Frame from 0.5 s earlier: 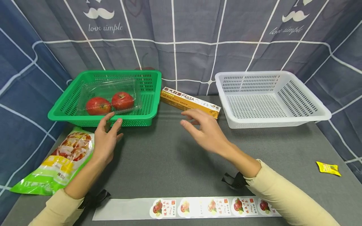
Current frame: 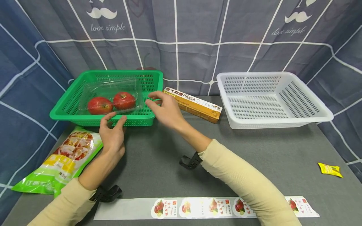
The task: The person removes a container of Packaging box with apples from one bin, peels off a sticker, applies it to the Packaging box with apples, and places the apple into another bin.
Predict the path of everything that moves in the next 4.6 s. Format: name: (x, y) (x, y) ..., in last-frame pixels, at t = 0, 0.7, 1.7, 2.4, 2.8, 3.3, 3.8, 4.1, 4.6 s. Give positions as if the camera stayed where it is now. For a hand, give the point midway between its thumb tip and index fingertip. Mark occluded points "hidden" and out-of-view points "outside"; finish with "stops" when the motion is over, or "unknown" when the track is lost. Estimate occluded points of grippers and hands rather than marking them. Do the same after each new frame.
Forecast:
clear plastic box of apples: (111, 97) (111, 96) (109, 98) (109, 99) (109, 99) (110, 96) (111, 90) (115, 86) (133, 84)
right hand: (144, 98) (126, 89) (127, 93) (123, 92) (121, 97) (123, 94) (128, 87) (136, 85) (158, 85)

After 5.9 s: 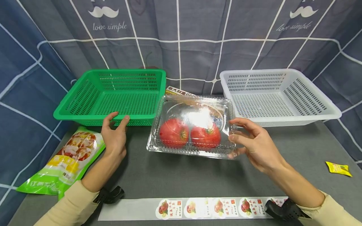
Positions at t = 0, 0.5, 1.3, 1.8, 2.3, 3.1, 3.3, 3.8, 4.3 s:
clear plastic box of apples: (192, 127) (197, 139) (200, 137) stops
left hand: (120, 113) (120, 114) (120, 113) (119, 113) (115, 113) (138, 149) (147, 166) (156, 196) (153, 210)
right hand: (228, 130) (230, 142) (228, 138) (230, 137) (231, 138) (233, 149) (219, 164) (175, 202) (172, 202)

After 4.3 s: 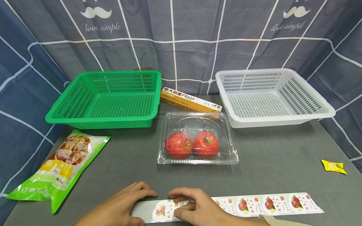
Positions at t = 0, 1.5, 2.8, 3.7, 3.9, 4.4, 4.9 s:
fruit label sticker: (165, 211) (165, 209) (167, 206) (178, 201) (177, 202) (177, 205) (181, 193)
left hand: (150, 213) (151, 201) stops
right hand: (169, 206) (160, 209) (161, 208) (167, 211) (169, 211) (174, 205) (183, 190)

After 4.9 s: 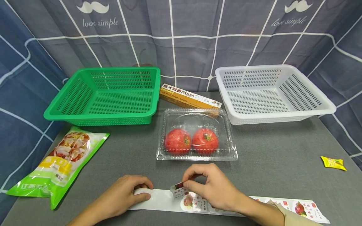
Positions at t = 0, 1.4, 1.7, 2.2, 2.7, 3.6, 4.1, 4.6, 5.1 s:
fruit label sticker: (179, 190) (196, 130) stops
left hand: (150, 197) (151, 182) (155, 153) (166, 132) stops
right hand: (181, 187) (201, 125) (200, 124) (197, 124) (197, 123) (195, 123) (198, 124) (194, 124) (194, 137)

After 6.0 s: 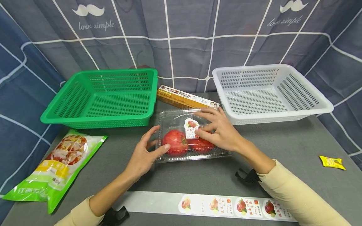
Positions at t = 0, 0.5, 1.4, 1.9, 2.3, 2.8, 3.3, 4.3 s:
clear plastic box of apples: (193, 134) (193, 134) (194, 135) (194, 134) (193, 135) (194, 135) (191, 135) (214, 97)
fruit label sticker: (191, 128) (191, 128) (192, 128) (192, 128) (192, 129) (192, 129) (188, 129) (210, 89)
left hand: (163, 136) (163, 135) (162, 134) (162, 135) (161, 135) (160, 137) (154, 140) (176, 101)
right hand: (195, 135) (191, 127) (246, 115) (305, 108) (289, 106) (285, 112) (285, 113) (288, 111)

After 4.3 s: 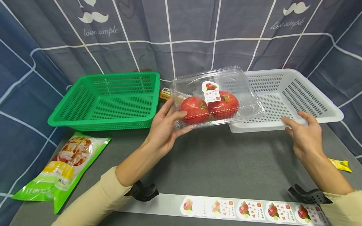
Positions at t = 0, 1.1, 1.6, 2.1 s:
clear plastic box of apples: (215, 99) (269, 96) (269, 98) hidden
fruit label sticker: (211, 92) (269, 87) (268, 92) hidden
left hand: (177, 103) (248, 91) (249, 95) unknown

